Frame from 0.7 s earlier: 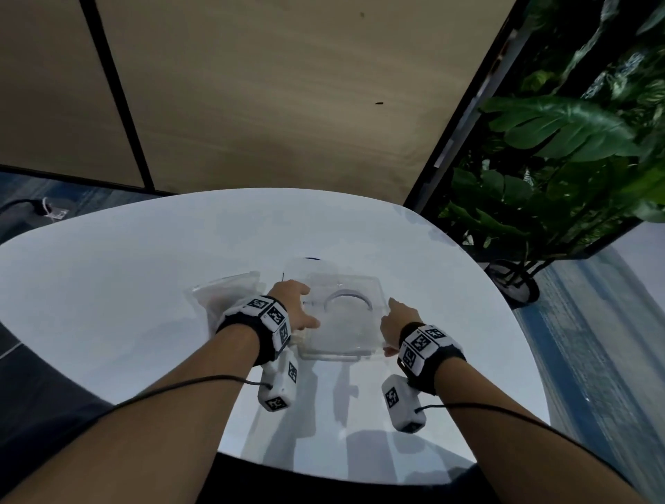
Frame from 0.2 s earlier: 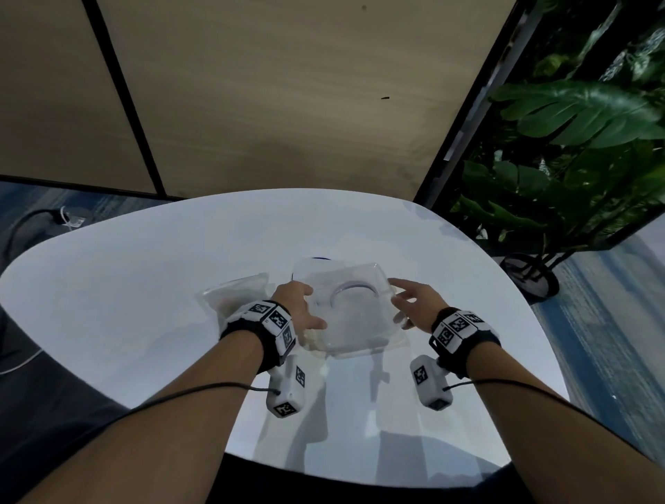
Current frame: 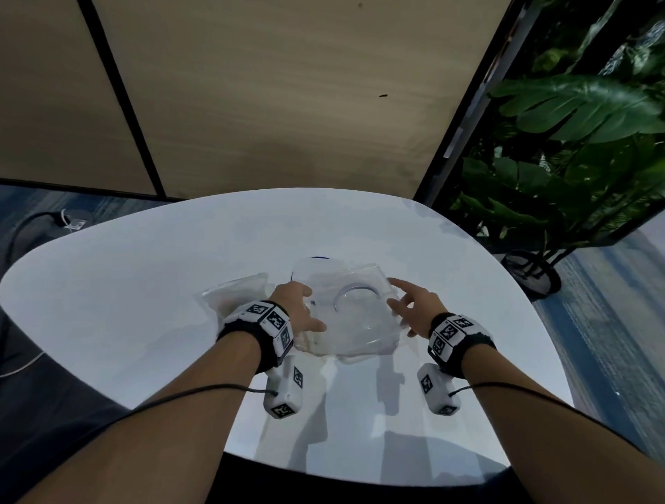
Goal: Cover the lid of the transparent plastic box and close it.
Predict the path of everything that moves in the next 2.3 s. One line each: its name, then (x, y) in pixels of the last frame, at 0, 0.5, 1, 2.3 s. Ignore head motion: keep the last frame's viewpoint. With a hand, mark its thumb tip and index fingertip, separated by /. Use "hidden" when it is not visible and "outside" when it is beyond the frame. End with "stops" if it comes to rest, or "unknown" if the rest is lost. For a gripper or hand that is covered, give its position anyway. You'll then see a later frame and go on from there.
left hand: (328, 324)/(307, 291) (322, 320)/(313, 290) (316, 314)/(312, 283) (313, 289)/(298, 278)
right hand: (390, 300)/(388, 281) (401, 312)/(392, 297) (388, 310)/(389, 293) (392, 251)/(403, 257)

